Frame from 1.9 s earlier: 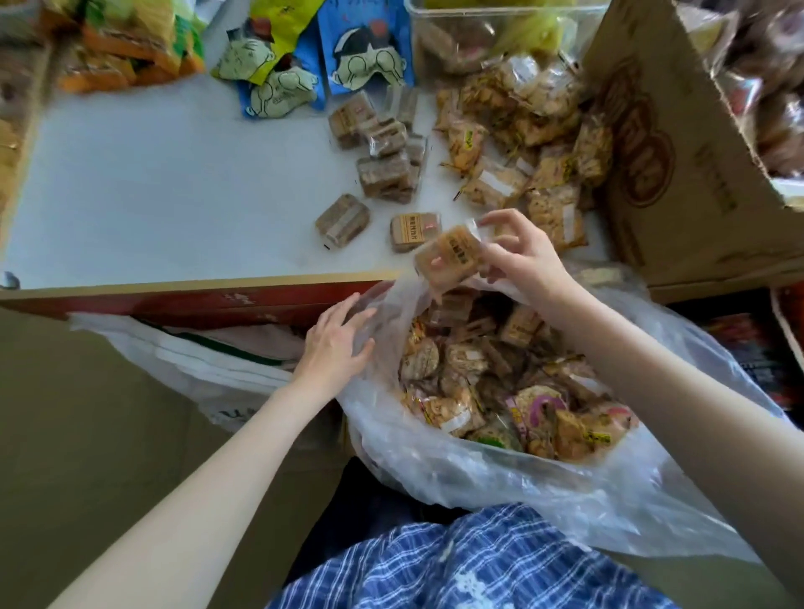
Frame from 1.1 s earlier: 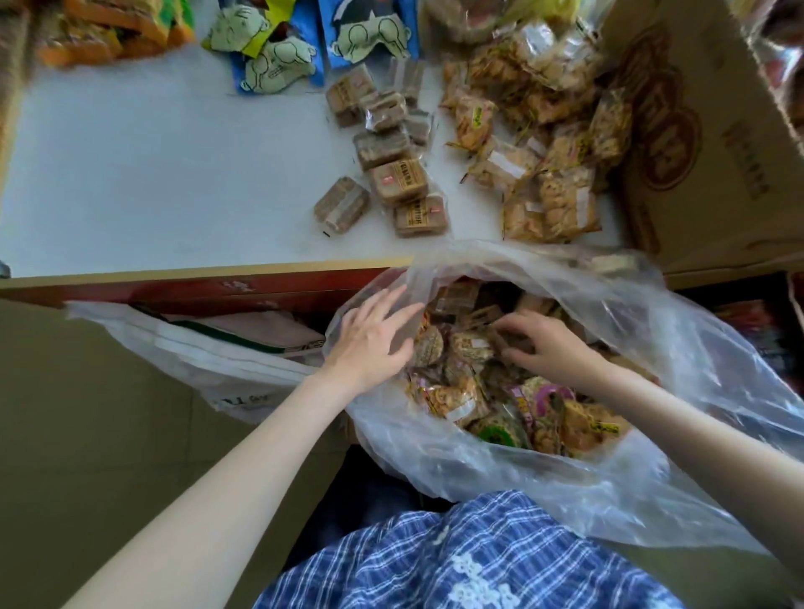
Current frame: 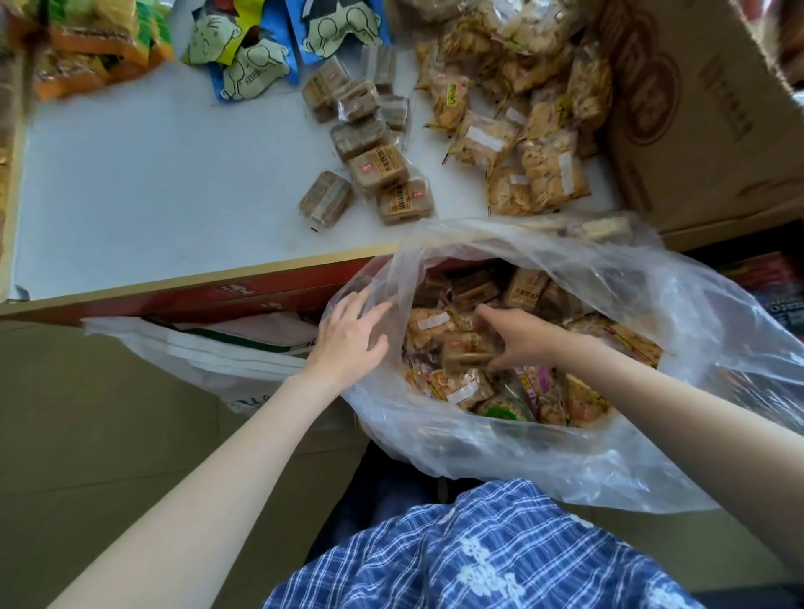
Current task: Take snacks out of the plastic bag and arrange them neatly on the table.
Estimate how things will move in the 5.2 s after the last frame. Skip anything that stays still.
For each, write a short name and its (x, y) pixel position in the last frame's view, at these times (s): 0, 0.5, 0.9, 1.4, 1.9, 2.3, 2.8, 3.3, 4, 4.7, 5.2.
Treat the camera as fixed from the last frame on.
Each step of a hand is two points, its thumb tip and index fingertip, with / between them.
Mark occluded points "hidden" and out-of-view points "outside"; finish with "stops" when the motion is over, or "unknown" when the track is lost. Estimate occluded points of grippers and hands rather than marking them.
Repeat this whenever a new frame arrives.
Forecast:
large clear plastic bag: (546, 370) (534, 376) (515, 376) (540, 363) (537, 369) (542, 368) (517, 375) (515, 369) (533, 360) (526, 374) (523, 368)
brown rectangular snack pack: (467, 349) (386, 151) (334, 156) (339, 167) stops
brown rectangular snack pack: hidden hidden hidden hidden (494, 333) (466, 294) (379, 126) (347, 85) stops
brown rectangular snack pack: hidden hidden hidden hidden hidden hidden hidden (489, 289) (518, 303) (406, 168) (364, 141)
left hand: (384, 329)/(390, 294) (347, 305)/(353, 272) (333, 308)/(337, 273) (394, 327)/(405, 288) (386, 338)/(397, 302) (379, 322)/(389, 291) (322, 306)/(325, 276) (352, 308)/(357, 277) (384, 336)/(396, 303) (343, 302)/(347, 275) (363, 312)/(365, 285)
right hand: (483, 367)/(472, 328) (405, 174)/(414, 148) (369, 145)/(365, 107) (508, 349)/(485, 305) (511, 351)/(482, 300) (462, 305)/(471, 274) (359, 138)/(394, 96) (443, 167)/(436, 156) (509, 335)/(510, 301) (427, 147)/(421, 151) (453, 178)/(443, 171)

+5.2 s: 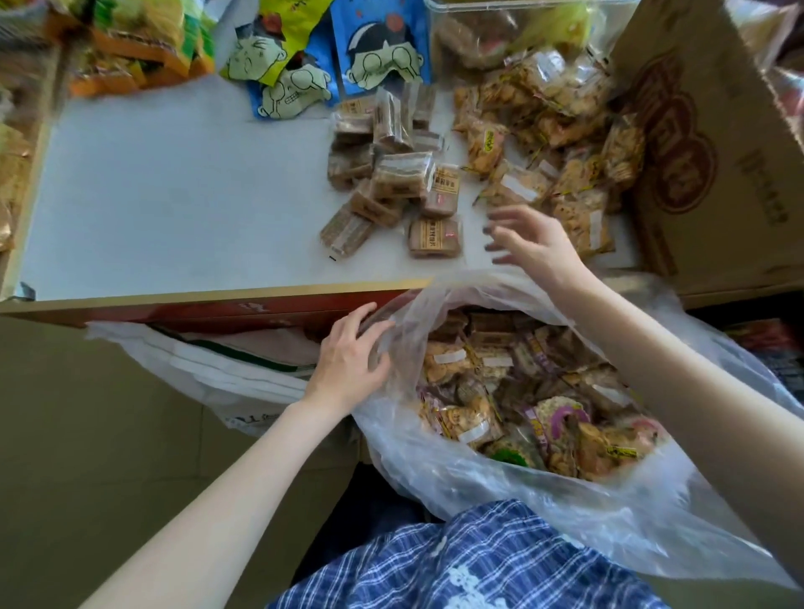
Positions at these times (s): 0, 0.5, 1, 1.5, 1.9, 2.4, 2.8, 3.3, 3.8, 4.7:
brown rectangular snack pack: hidden hidden (500, 362) (425, 137) (406, 146) (406, 146) (406, 146) (406, 146) hidden hidden
brown rectangular snack pack: hidden hidden hidden hidden hidden hidden (493, 376) (470, 193) (396, 142) (394, 152)
left hand: (389, 349)/(391, 320) (417, 375)/(428, 333) (411, 373)/(419, 332) (371, 354)/(376, 318) (384, 363)/(387, 326) (418, 366)/(429, 329) (413, 372)/(421, 338) (372, 346)/(374, 317) (350, 347)/(355, 316) (419, 389)/(433, 348)
right hand: (494, 229)/(483, 219) (510, 414)/(514, 361) (501, 392)/(513, 335) (409, 159)/(440, 126) (463, 202)/(465, 183) (481, 356)/(486, 305) (485, 401)/(484, 351) (451, 212)/(480, 186) (410, 175)/(396, 138) (523, 427)/(512, 400)

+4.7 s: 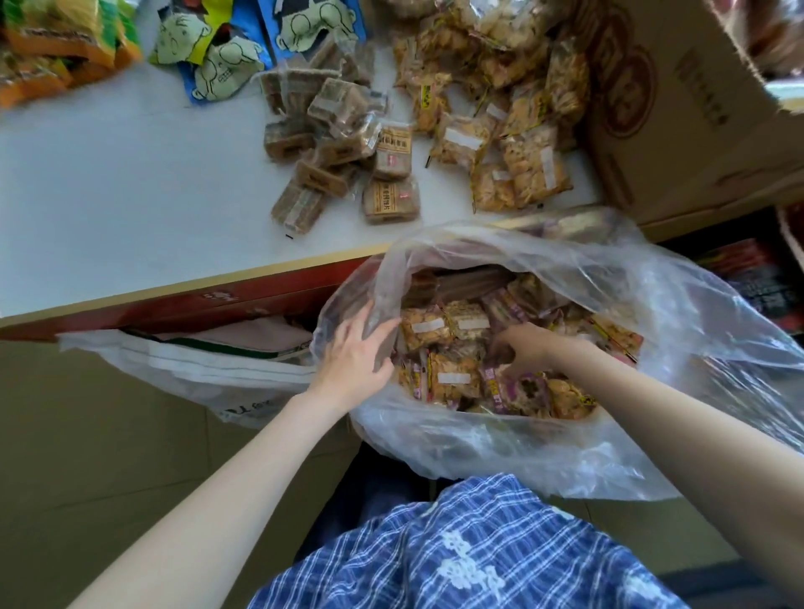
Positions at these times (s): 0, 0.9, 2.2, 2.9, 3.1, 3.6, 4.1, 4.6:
large clear plastic bag: (521, 364) (528, 364) (496, 358) (525, 357) (525, 360) (521, 363) (522, 361) (528, 355)
brown rectangular snack pack: hidden (482, 348) (346, 136) (357, 145) stops
orange cracker packet: (425, 328) (425, 328) (425, 328) (425, 328) (417, 335) (477, 151) (458, 76) (458, 76)
round rice cake with purple label: (509, 387) (509, 387) (509, 387) (509, 387) (509, 387) (509, 387) (509, 387) (493, 368)
left hand: (389, 354)/(398, 311) (369, 347)/(381, 307) (309, 306)/(308, 270) (362, 347)/(366, 309) (355, 352)/(356, 311) (360, 323)/(360, 282) (371, 335)/(378, 292) (371, 352)/(380, 308)
right hand: (500, 379)/(489, 355) (490, 358)/(459, 339) (372, 136)/(363, 120) (439, 352)/(417, 303) (433, 362)/(425, 310) (485, 191)/(501, 156) (482, 229)/(478, 195) (496, 360)/(474, 336)

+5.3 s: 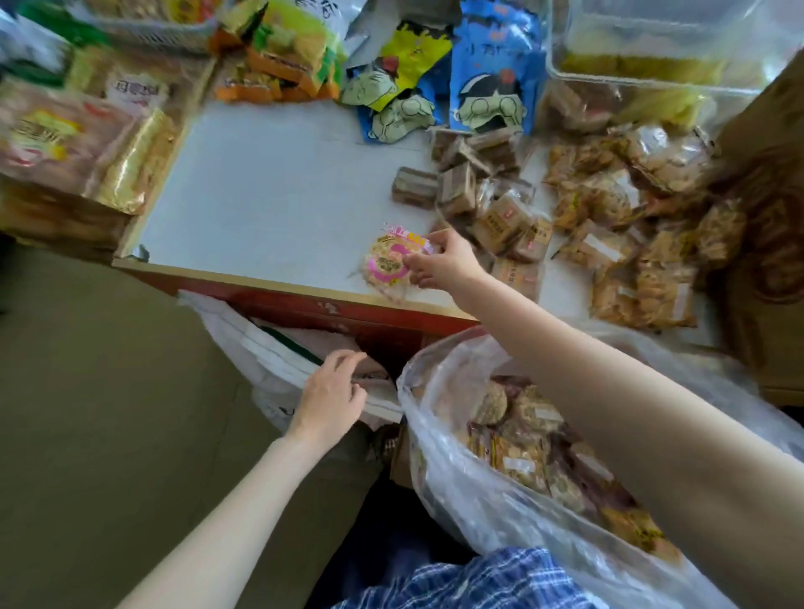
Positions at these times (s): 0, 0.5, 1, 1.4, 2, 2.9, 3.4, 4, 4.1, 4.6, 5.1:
large clear plastic bag: (565, 471) (565, 471) (609, 474) (606, 477) (539, 459) (600, 466) (596, 481) (567, 471) (567, 471) (567, 471) (587, 467)
round rice cake with purple label: (394, 259) (338, 159) stops
round rice cake with purple label: (539, 411) (539, 411) (533, 410) (548, 402) (367, 246) (328, 214) stops
round rice cake with purple label: hidden hidden hidden hidden hidden (516, 426) (558, 407) (428, 278) (393, 245) (357, 179) (357, 179)
left hand: (359, 381)/(363, 350) (372, 372)/(379, 341) (442, 398)/(458, 367) (433, 394)/(441, 365) (327, 368)/(332, 342) (439, 394)/(448, 372) (442, 401)/(449, 376) (356, 377)/(365, 354) (339, 374)/(346, 353) (346, 353)/(353, 329) (439, 394)/(445, 354)
right hand: (403, 265)/(425, 246) (436, 258)/(432, 242) (531, 427)/(539, 383) (555, 421)/(547, 404) (362, 245)/(380, 250) (524, 432)/(529, 400) (581, 416)/(568, 391) (465, 256)/(447, 258) (435, 228)/(411, 227) (401, 237)/(388, 225) (507, 415)/(512, 384)

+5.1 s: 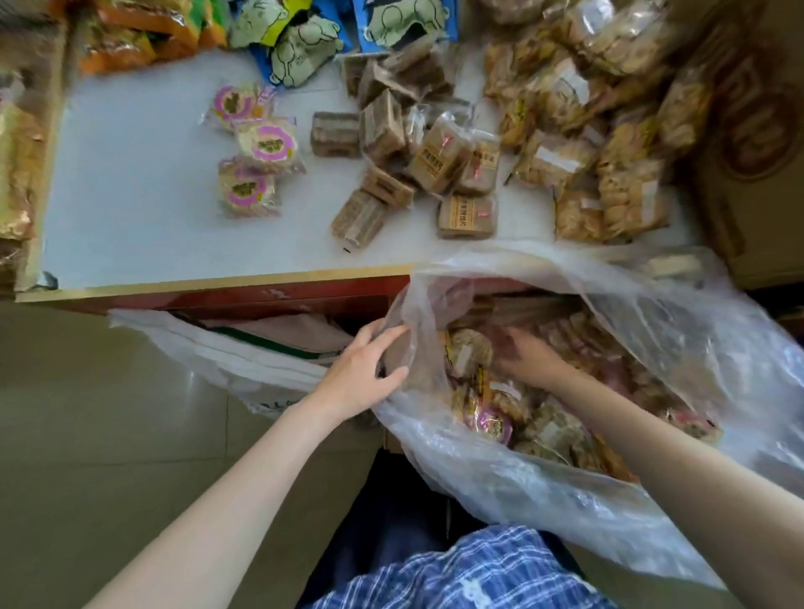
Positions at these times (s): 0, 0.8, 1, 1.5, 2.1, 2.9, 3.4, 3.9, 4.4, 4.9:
large clear plastic bag: (578, 402) (583, 417) (577, 425) (511, 403) (586, 413) (595, 433) (518, 409) (566, 414) (585, 418) (594, 420)
round rice cake with pink label: (467, 353) (514, 348) (442, 275) (272, 210) (297, 215) stops
round rice cake with purple label: (490, 423) (490, 423) (490, 423) (490, 423) (490, 423) (488, 298) (257, 163) (270, 165) stops
orange cracker packet: hidden hidden (503, 380) (503, 380) (503, 380) (503, 380) (503, 380) (503, 380) (514, 354) (698, 18)
left hand: (410, 363)/(409, 318) (408, 370)/(408, 330) (363, 359)/(364, 322) (288, 341)/(290, 311) (416, 362)/(409, 314) (369, 355)/(363, 317) (302, 346)/(299, 312) (373, 336)/(368, 300) (400, 368)/(399, 325) (418, 338)/(416, 297)
right hand: (489, 365)/(491, 331) (554, 324)/(531, 330) (472, 244)/(474, 219) (297, 202)/(299, 193) (515, 378)/(488, 370) (496, 271)/(487, 262) (297, 183)/(312, 160) (490, 330)/(471, 318) (514, 375)/(496, 345) (664, 71)/(712, 12)

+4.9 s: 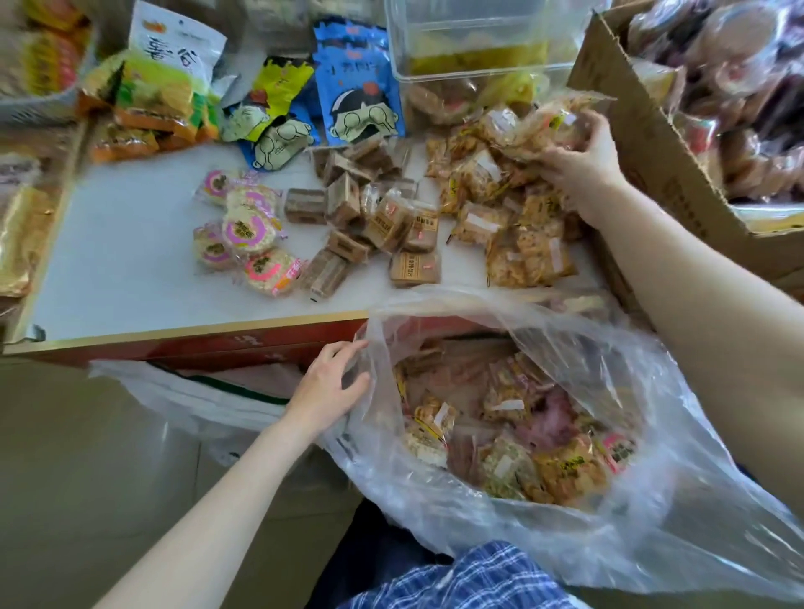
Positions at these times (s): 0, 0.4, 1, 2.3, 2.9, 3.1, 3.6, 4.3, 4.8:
large clear plastic bag: (521, 433) (522, 437) (519, 432) (517, 426) (515, 432) (510, 433) (518, 428) (508, 422) (500, 424)
orange cracker packet: (432, 419) (432, 419) (442, 415) (526, 149) stops
orange cracker packet: hidden hidden (401, 384) (401, 384) (430, 378) (476, 269) (526, 106) hidden hidden
brown rectangular snack pack: hidden hidden hidden hidden hidden (413, 359) (413, 359) (413, 359) (417, 383)
left hand: (369, 368)/(368, 334) (376, 394)/(371, 355) (362, 396)/(361, 359) (372, 398)/(367, 346) (349, 387)/(356, 340) (358, 372)/(365, 330) (348, 368)/(354, 325) (352, 385)/(356, 342) (348, 391)/(353, 348)
right hand: (540, 158)/(568, 120) (523, 257)/(514, 236) (455, 416)/(433, 394) (459, 344)/(441, 324) (443, 374)/(444, 373) (513, 254)/(519, 259) (542, 147)/(527, 116) (434, 376)/(418, 336) (435, 405)/(428, 369)

